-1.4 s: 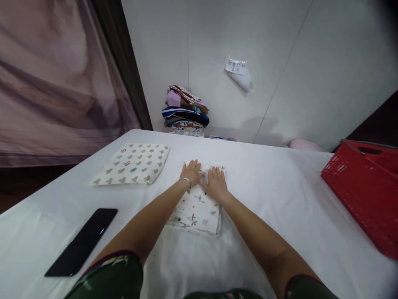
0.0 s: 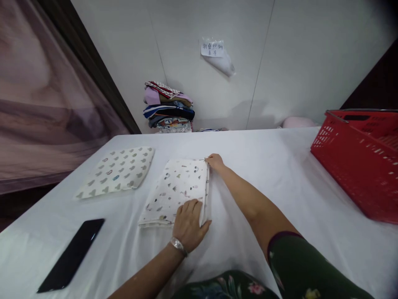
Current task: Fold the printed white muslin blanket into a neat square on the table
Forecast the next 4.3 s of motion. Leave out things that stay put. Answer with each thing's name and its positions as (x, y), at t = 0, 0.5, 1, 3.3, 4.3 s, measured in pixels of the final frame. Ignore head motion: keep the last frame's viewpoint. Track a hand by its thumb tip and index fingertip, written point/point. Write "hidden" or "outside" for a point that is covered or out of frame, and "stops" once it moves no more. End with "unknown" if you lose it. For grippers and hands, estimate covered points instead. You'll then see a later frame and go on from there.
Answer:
left hand: (208, 220)/(203, 206) (195, 212)/(196, 215) (202, 218)/(203, 219) (192, 237)/(197, 216) (186, 225)/(196, 211)
right hand: (206, 161)/(207, 162) (205, 159)/(205, 158) (206, 161)/(206, 161) (203, 176)/(213, 171) (198, 186)/(201, 193)

